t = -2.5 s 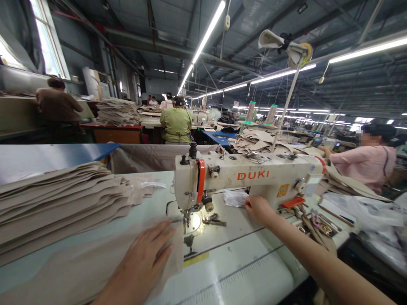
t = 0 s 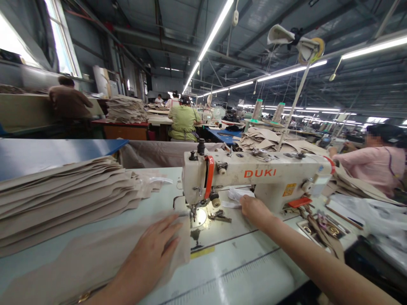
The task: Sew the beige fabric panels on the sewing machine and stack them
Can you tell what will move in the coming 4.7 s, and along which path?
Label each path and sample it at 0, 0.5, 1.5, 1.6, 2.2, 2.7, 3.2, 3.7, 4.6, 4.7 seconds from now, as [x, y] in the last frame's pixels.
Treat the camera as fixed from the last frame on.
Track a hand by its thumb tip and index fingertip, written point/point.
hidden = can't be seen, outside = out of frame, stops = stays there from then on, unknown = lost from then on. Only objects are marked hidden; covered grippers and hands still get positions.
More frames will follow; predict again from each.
beige fabric panel with zipper: [105, 263] [103, 264] [96, 281] [94, 282] [97, 276] [99, 274] [101, 273] [104, 273] [122, 257] [123, 255]
small white label: hidden hidden [181, 242] [181, 242] [185, 237] [187, 238] [187, 237] [187, 234] hidden hidden
left hand: [177, 238]/[182, 226] [177, 237]/[182, 226] [168, 240]/[174, 250] [169, 241]/[177, 249] [178, 238]/[179, 246] [177, 239]/[183, 244] [178, 238]/[183, 244] [178, 244]/[185, 242] [187, 236]/[194, 226] [187, 237]/[194, 227]
right hand: [244, 207]/[240, 208] [252, 209]/[248, 211] [189, 266]/[183, 266] [188, 268]/[183, 269] [188, 267]/[184, 271] [190, 267]/[184, 271] [189, 267]/[183, 271] [193, 246]/[191, 247] [196, 229]/[195, 233] [197, 230]/[196, 234]

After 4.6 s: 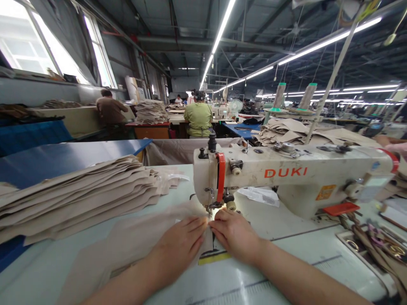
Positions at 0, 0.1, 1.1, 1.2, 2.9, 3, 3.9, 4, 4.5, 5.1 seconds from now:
beige fabric panel with zipper: [140, 252] [141, 252] [144, 248] [143, 242] [68, 159] [84, 170] [71, 177] stops
beige fabric panel with zipper: hidden hidden hidden hidden hidden hidden hidden hidden outside [128, 266]
left hand: [202, 236]/[210, 225] [203, 237]/[210, 226] [206, 230]/[212, 223] [206, 227]/[212, 222] [74, 155]/[68, 149] [83, 168]/[79, 158] unknown
right hand: [212, 230]/[211, 233] [212, 230]/[212, 234] [214, 228]/[213, 230] [214, 228]/[214, 231] [214, 242]/[209, 250] [214, 243]/[208, 250] [215, 245]/[207, 250] [214, 246]/[207, 252] [215, 241]/[210, 247] [216, 238]/[217, 244]

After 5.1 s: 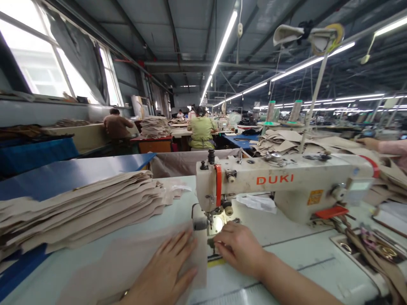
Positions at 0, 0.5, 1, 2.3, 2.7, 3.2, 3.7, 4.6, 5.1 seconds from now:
beige fabric panel with zipper: [137, 273] [138, 259] [137, 255] [130, 275] [129, 273] [132, 275] [132, 271] [135, 267] [135, 267]
small white label: hidden hidden hidden [202, 243] [200, 244] [192, 243] [183, 241] [188, 243] [188, 242]
left hand: [192, 268]/[198, 240] [194, 258]/[199, 235] [194, 259]/[199, 235] [193, 245]/[202, 245] [190, 245]/[199, 248] [192, 229]/[197, 229] [194, 240]/[201, 246] [196, 247]/[206, 248] [195, 248]/[207, 249]
right hand: [217, 244]/[218, 250] [259, 203]/[259, 206] [263, 203]/[261, 206] [207, 240]/[204, 246] [206, 282]/[199, 275] [206, 286]/[197, 278] [203, 289]/[195, 275] [205, 286]/[198, 279] [205, 285]/[197, 280]

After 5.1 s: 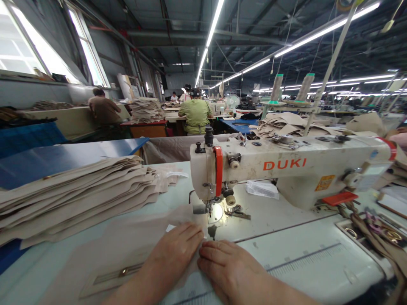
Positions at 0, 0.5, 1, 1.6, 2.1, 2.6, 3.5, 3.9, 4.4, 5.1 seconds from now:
beige fabric panel with zipper: [124, 262] [124, 261] [125, 262] [132, 259] [139, 248] [140, 248] [137, 247] [122, 283] [86, 226] [79, 178]
small white label: [184, 232] [184, 233] [183, 233] [186, 227] [191, 219] [192, 218] [186, 219] [178, 250] hidden hidden
left hand: [192, 239]/[205, 238] [193, 237]/[204, 238] [191, 252]/[203, 237] [199, 241]/[209, 226] [203, 231]/[212, 219] [204, 230]/[213, 218] [198, 233]/[206, 220] [168, 277]/[164, 231] outside/[6, 223] [42, 213]/[37, 194]
right hand: [204, 278]/[195, 271] [205, 278]/[195, 269] [212, 255]/[208, 260] [212, 230]/[212, 234] [215, 224]/[216, 229] [215, 224]/[214, 228] [215, 227]/[215, 231] [215, 233]/[209, 238] [215, 241]/[208, 247] [214, 243]/[210, 251]

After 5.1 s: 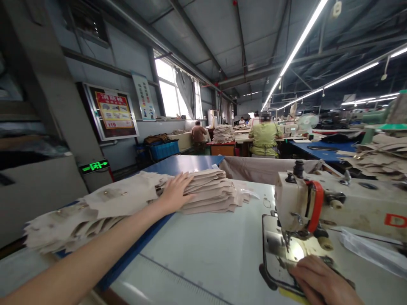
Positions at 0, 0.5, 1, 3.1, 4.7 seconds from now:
beige fabric panel with zipper: [121, 194] [111, 193] [164, 223] [224, 237] [220, 248]
left hand: [194, 192]/[193, 181] [119, 183]/[123, 194] [201, 227]/[200, 241] [273, 260]/[269, 235] [273, 251]/[280, 261]
right hand: [296, 276]/[290, 281] [294, 277]/[284, 278] [296, 271]/[286, 276] [388, 254]/[390, 260] [269, 243]/[275, 246]

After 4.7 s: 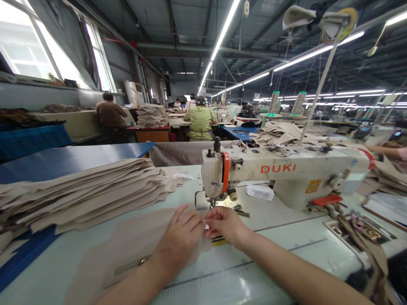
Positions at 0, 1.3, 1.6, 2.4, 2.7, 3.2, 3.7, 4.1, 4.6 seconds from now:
beige fabric panel with zipper: [137, 254] [142, 248] [143, 248] [141, 250] [140, 250] [152, 239] [156, 233] stops
small white label: [206, 226] [193, 224] [193, 224] [190, 223] [190, 223] [196, 217] [198, 213] stops
left hand: [200, 226]/[206, 231] [200, 226]/[208, 230] [200, 225]/[208, 230] [196, 232]/[209, 228] [198, 233]/[208, 226] [203, 227]/[213, 222] [205, 223]/[215, 219] [208, 220]/[215, 217] [209, 219]/[216, 215]
right hand: [197, 220]/[203, 220] [215, 243]/[210, 244] [216, 242]/[210, 244] [219, 236]/[218, 243] [215, 227]/[213, 229] [217, 221]/[218, 227] stops

